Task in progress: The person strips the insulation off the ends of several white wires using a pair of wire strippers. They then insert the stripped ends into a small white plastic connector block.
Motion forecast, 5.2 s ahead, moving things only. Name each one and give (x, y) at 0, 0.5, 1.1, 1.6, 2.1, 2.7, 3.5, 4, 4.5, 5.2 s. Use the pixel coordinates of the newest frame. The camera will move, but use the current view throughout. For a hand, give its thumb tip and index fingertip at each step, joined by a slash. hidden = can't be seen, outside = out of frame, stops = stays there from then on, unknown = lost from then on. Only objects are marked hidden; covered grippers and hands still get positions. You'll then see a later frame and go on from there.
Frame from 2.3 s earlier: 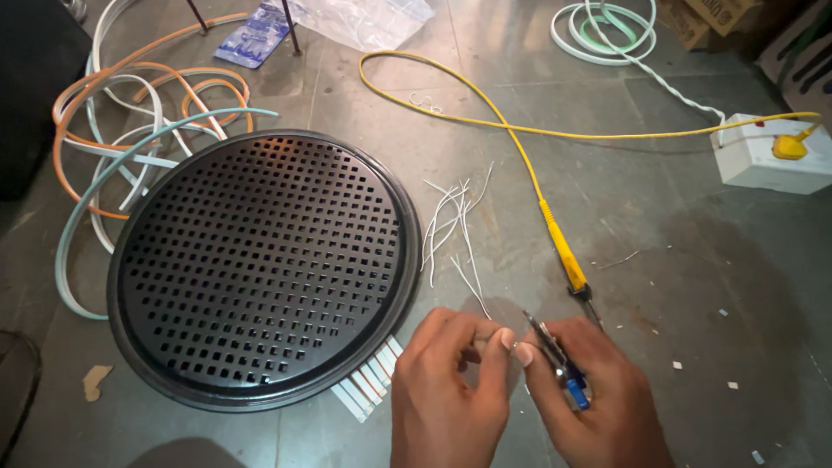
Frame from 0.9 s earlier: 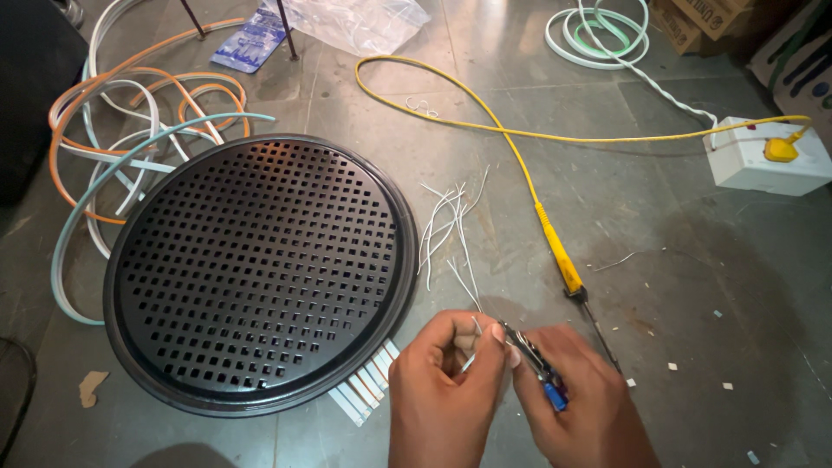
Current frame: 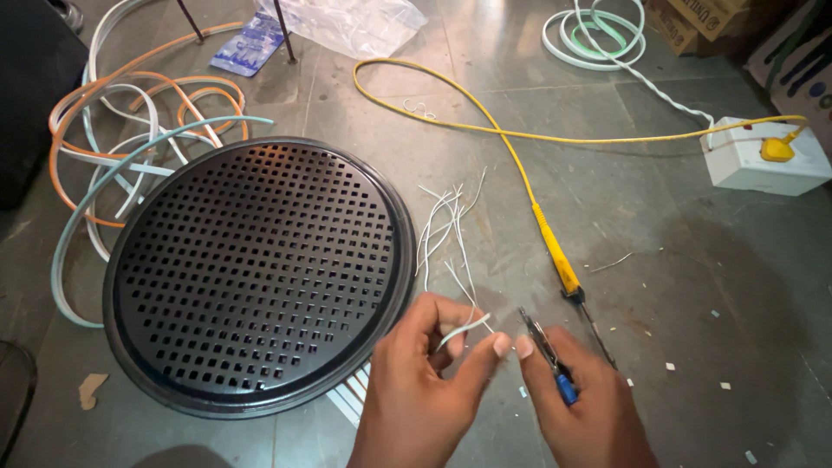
blue-handled wire strippers: (550, 356) (540, 360) (536, 363) (536, 366) (536, 364) (543, 348) (540, 354) (806, 223) (810, 187) (808, 183)
short white wire: (459, 333) (461, 341) (466, 348) (466, 351) (470, 345) (452, 342) (459, 311) stops
left hand: (500, 338)/(478, 327) (487, 322)/(488, 317) (493, 332)/(484, 334) (494, 335)/(486, 342) (502, 344)/(484, 338) (469, 329)/(477, 328) (449, 331)/(414, 282) (443, 321)/(434, 305) (443, 330)/(435, 321) (448, 333)/(441, 323)
right hand: (523, 343)/(534, 355) (519, 354)/(527, 331) (521, 364)/(520, 341) (518, 366)/(516, 350) (519, 365)/(528, 355) (524, 338)/(531, 306) (515, 348)/(525, 331) (787, 237)/(801, 195) (802, 209)/(803, 150) (781, 200)/(815, 160)

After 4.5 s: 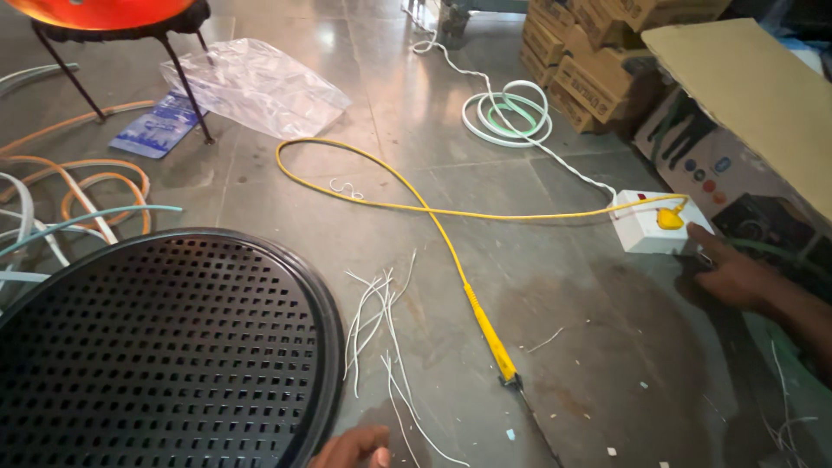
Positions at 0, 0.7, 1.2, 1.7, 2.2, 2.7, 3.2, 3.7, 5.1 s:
blue-handled wire strippers: (703, 257) (702, 257) (610, 332) (518, 443) outside (489, 446) (473, 462) (633, 413) (646, 412)
thin silver solder wire: (546, 341) (546, 341) (546, 341) (546, 341) (546, 341) (546, 341) (546, 341) (546, 341) (720, 315)
left hand: (382, 445)/(374, 431) (386, 454)/(379, 438) (358, 456)/(359, 433) outside/(343, 467) (350, 457)/(342, 451) outside outside outside (417, 403)/(368, 399)
right hand: (702, 278)/(692, 225) (683, 274)/(702, 236) (585, 350)/(580, 358) (495, 463)/(509, 453) outside/(426, 462) (473, 454)/(467, 446) (459, 453)/(468, 462) (620, 426)/(648, 415) (704, 351)/(719, 332)

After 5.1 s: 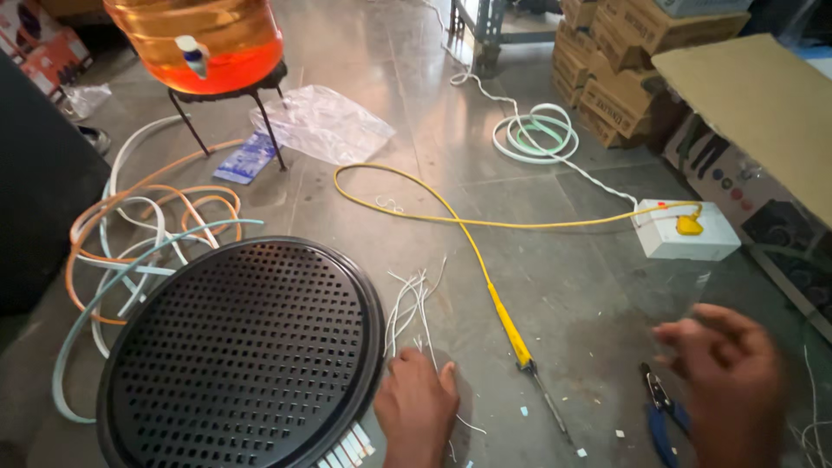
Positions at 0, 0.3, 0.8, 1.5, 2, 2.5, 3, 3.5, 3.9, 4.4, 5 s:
bunch of short white wires: (411, 312) (411, 312) (425, 274) (411, 275) (345, 328) (427, 425) outside outside outside outside outside
thin silver solder wire: (698, 291) (643, 274) (637, 238) hidden hidden hidden hidden (396, 253) stops
left hand: (449, 365)/(410, 361) (445, 358)/(430, 360) (446, 285)/(413, 282) (422, 300)/(422, 302) (342, 316)/(336, 324) (417, 434)/(410, 436) outside outside outside outside outside
right hand: (689, 323)/(706, 310) (641, 313)/(657, 295) (635, 303)/(650, 272) (477, 331)/(478, 326) (448, 314)/(452, 294) outside outside outside outside outside outside

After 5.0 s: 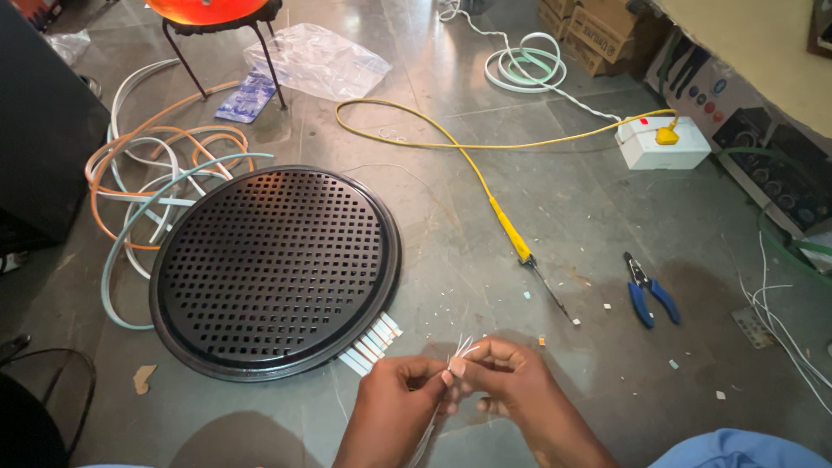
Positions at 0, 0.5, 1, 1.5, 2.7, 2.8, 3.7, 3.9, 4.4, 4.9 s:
bunch of short white wires: (445, 383) (446, 386) (435, 371) (431, 373) (418, 340) (416, 341) (417, 345) (418, 343) (416, 341) (422, 350)
small perforated plate with brown residue: (754, 326) (754, 326) (754, 326) (750, 325) (551, 266) (510, 276) (471, 302) stops
long white wire: hidden hidden hidden hidden (638, 268) (647, 300) stops
left hand: (450, 373)/(460, 383) (456, 367)/(460, 384) (437, 358)/(428, 366) (426, 364)/(421, 369) (412, 321)/(413, 310) (411, 322)/(410, 318) (414, 325)/(405, 326) (416, 325)/(407, 326) (413, 320)/(406, 322) (412, 317)/(414, 327)
right hand: (461, 364)/(461, 374) (460, 358)/(455, 374) (680, 364)/(676, 350) (779, 321)/(762, 300) (580, 280)/(568, 259) (536, 289)/(528, 269) (490, 323)/(489, 295) (491, 325)/(489, 296) (490, 321)/(493, 294) (493, 319)/(498, 292)

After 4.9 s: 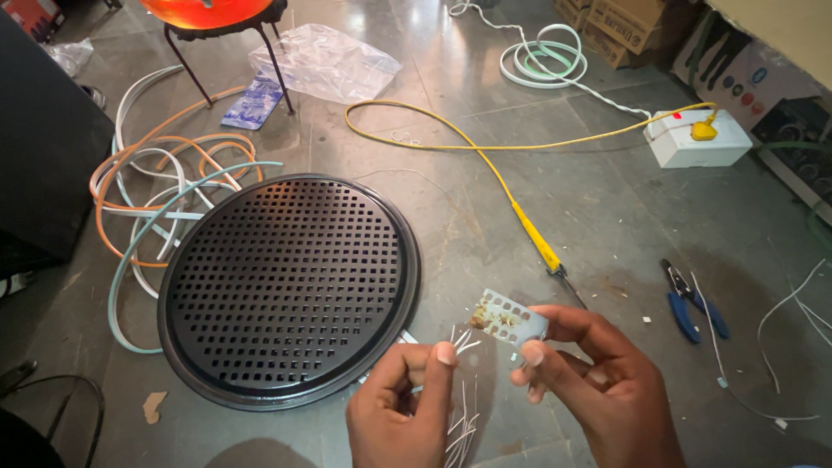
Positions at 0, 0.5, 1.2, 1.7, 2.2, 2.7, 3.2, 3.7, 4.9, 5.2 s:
left hand: (446, 351)/(448, 362) (442, 350)/(444, 375) (446, 348)/(447, 366) (446, 349)/(448, 362) (444, 350)/(447, 367) (449, 353)/(446, 373) (453, 354)/(449, 368) (451, 351)/(447, 366) (464, 361)/(462, 379) (462, 359)/(459, 373)
right hand: (534, 351)/(537, 318) (534, 353)/(537, 320) (532, 359)/(535, 323) (533, 360)/(535, 324) (535, 360)/(534, 324) (534, 363)/(536, 323) (537, 363)/(538, 323) (535, 369)/(536, 326) (540, 362)/(542, 318) (541, 365)/(537, 321)

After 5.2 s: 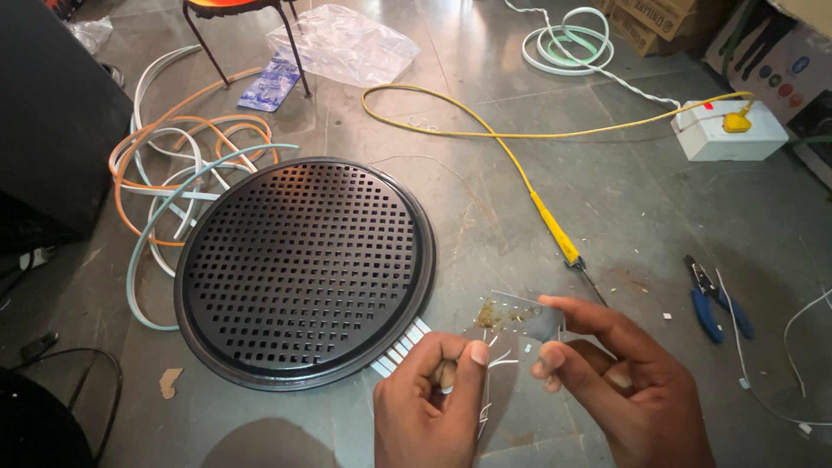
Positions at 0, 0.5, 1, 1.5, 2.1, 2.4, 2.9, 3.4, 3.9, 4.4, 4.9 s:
bunch of short white wires: (486, 385) (483, 384) (484, 382) (484, 385) (485, 385) (484, 385) (487, 385) (469, 389) (510, 386) (482, 411) (493, 420)
small perforated plate with brown residue: (520, 316) (520, 315) (517, 315) (519, 316) (520, 314) (518, 314) (527, 311) (602, 283) (787, 257) outside outside
left hand: (478, 346)/(474, 360) (473, 348)/(471, 348) (476, 344)/(474, 344) (476, 348)/(475, 347) (479, 346)/(477, 345) (477, 350)/(475, 345) (481, 350)/(476, 349) (451, 337)/(444, 358) (534, 380)/(544, 394) (644, 403)/(640, 374) (470, 410)/(457, 396)
right hand: (558, 356)/(556, 311) (559, 356)/(557, 310) (557, 357)/(556, 309) (555, 356)/(556, 309) (557, 355)/(553, 307) (557, 356)/(553, 308) (560, 351)/(563, 308) (637, 319)/(635, 284) outside/(817, 266) outside outside

